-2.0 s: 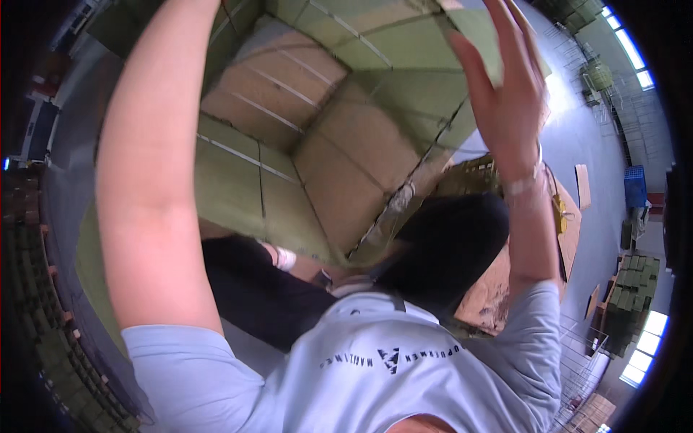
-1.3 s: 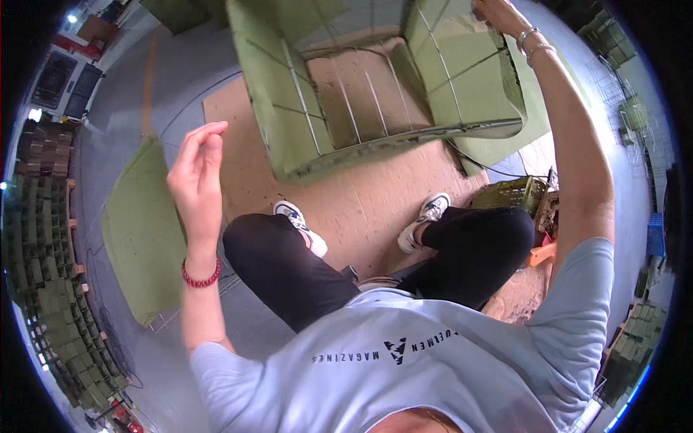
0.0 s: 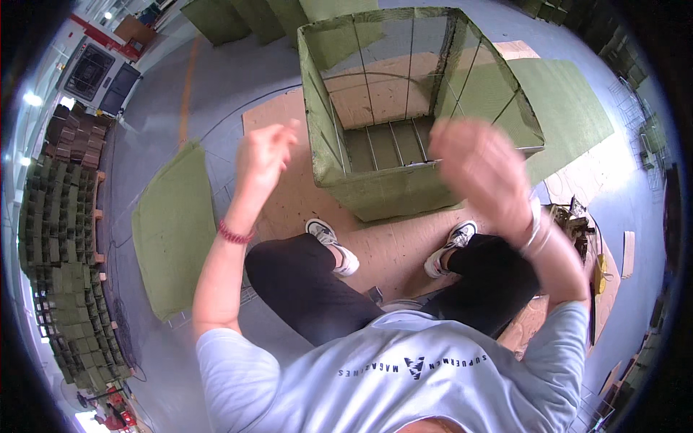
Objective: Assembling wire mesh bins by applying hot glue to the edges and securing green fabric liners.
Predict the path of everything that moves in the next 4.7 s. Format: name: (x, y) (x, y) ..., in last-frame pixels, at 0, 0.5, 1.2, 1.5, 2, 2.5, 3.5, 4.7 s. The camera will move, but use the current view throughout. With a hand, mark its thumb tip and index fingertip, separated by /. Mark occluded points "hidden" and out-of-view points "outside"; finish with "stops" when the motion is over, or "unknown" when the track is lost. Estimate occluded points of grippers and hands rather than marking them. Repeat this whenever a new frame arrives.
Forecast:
green fabric-lined wire mesh bin: (401, 119) (407, 122) (403, 113) (401, 111) (401, 112) (414, 113) (420, 108) (419, 122)
left hand: (304, 144)/(292, 153) (307, 174)/(321, 162) (318, 197)/(326, 183) (329, 194)/(330, 181) (329, 201)/(328, 184) (318, 190)/(327, 181) (385, 195)/(382, 156) (403, 155)/(394, 164)
right hand: (454, 163)/(442, 138) (399, 237)/(388, 216) (361, 217)/(341, 186) (354, 203)/(347, 181) (371, 191)/(378, 181) (370, 191)/(379, 179) (396, 192)/(407, 167) (414, 171)/(431, 163)

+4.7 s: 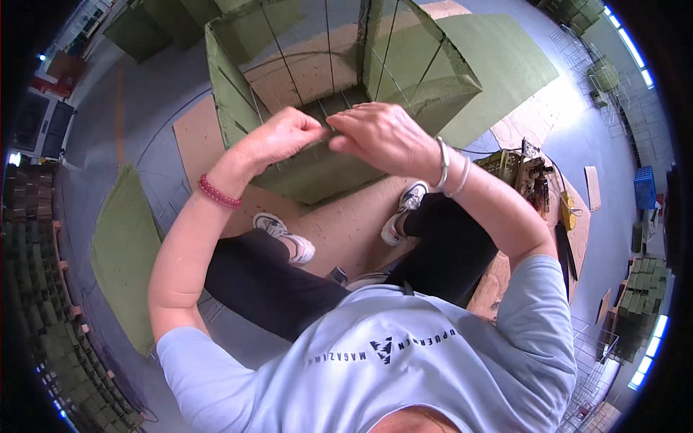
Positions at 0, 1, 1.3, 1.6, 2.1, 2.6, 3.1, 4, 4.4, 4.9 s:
green fabric-lined wire mesh bin: (330, 92) (346, 87) (343, 81) (344, 78) (345, 79) (342, 83) (340, 81) (333, 87) (337, 89) (326, 98)
left hand: (322, 130)/(315, 141) (351, 146)/(323, 114) (383, 156)/(360, 92) (412, 125)/(392, 116) (432, 126)/(383, 132) (375, 135)/(371, 120) (374, 122)/(362, 127) (369, 124)/(319, 151) (326, 151)/(325, 134) (348, 138)/(344, 144)
right hand: (330, 143)/(350, 131) (433, 112)/(426, 95) (425, 108)/(419, 98) (423, 99)/(412, 96) (416, 141)/(420, 111) (403, 123)/(395, 109) (374, 126)/(379, 122) (351, 162)/(361, 141) (361, 134)/(362, 126) (363, 126)/(368, 123)

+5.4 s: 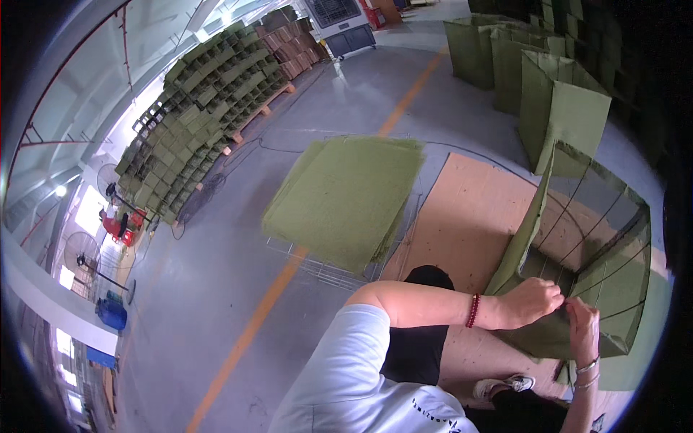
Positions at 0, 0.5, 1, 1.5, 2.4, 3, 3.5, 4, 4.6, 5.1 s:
green fabric-lined wire mesh bin: (579, 260) (572, 260) (571, 267) (577, 263) (581, 269) (584, 269) (584, 276) (589, 270) stops
left hand: (552, 310)/(551, 304) (560, 304)/(549, 304) (563, 316)/(548, 299) (545, 298)/(541, 297) (525, 293)/(529, 285) (582, 222)/(566, 228) (415, 208)/(429, 189) (519, 295)/(529, 284) (542, 308)/(556, 297) (555, 308)/(549, 303)
right hand: (569, 309)/(568, 306) (563, 310)/(565, 307) (564, 307)/(566, 308) (555, 305)/(558, 302) (547, 300)/(552, 305) (547, 299)/(550, 302) (546, 299)/(548, 301) (538, 298)/(543, 302) (561, 316)/(565, 306) (558, 314)/(560, 311)

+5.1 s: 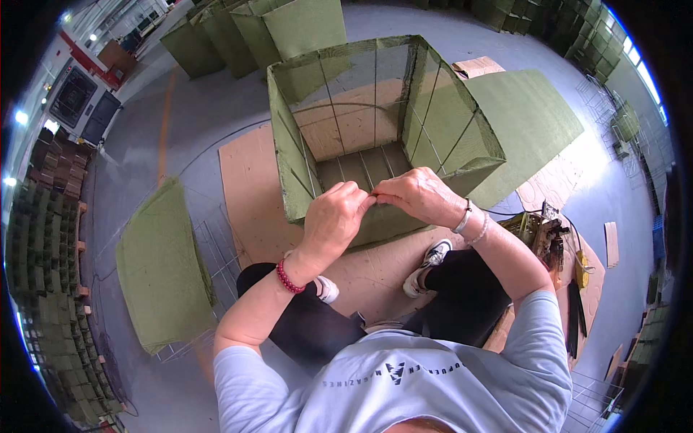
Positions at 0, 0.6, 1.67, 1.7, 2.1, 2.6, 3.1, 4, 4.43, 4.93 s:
green fabric-lined wire mesh bin: (374, 141) (376, 142) (381, 139) (383, 137) (383, 135) (370, 136) (368, 139) (352, 144) (360, 189) (367, 200)
left hand: (372, 200)/(361, 202) (311, 215)/(287, 213) (409, 190)/(394, 186) (407, 188)/(393, 185) (401, 183)/(387, 187) (408, 186)/(376, 194) (269, 113)/(253, 117) (272, 36)/(259, 46) (280, 73)/(270, 59) (267, 91)/(258, 71)
right hand: (380, 201)/(382, 196) (371, 202)/(382, 200) (409, 179)/(427, 174) (410, 179)/(420, 169) (415, 183)/(426, 182) (393, 197)/(408, 190) (456, 101)/(465, 109) (459, 155)/(461, 162) (443, 262)/(434, 245) (418, 283)/(416, 279)

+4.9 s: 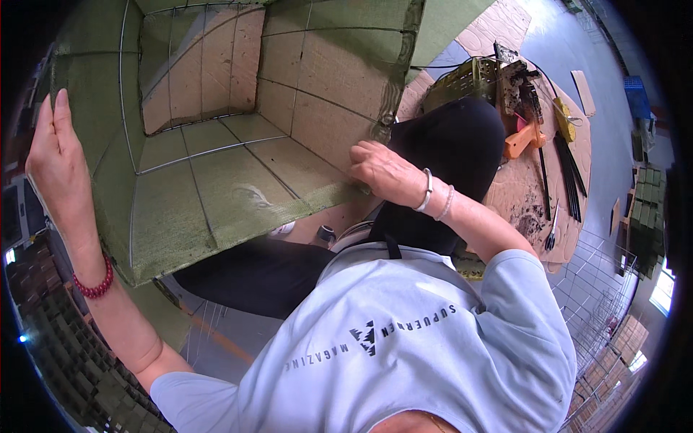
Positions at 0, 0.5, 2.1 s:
green fabric-lined wire mesh bin: (227, 119) (229, 123) (254, 90)
left hand: (60, 102)/(49, 92) (64, 108)/(56, 89) (67, 133)/(67, 107)
right hand: (363, 180)/(358, 176) (367, 189)/(363, 184) (527, 137)/(522, 150)

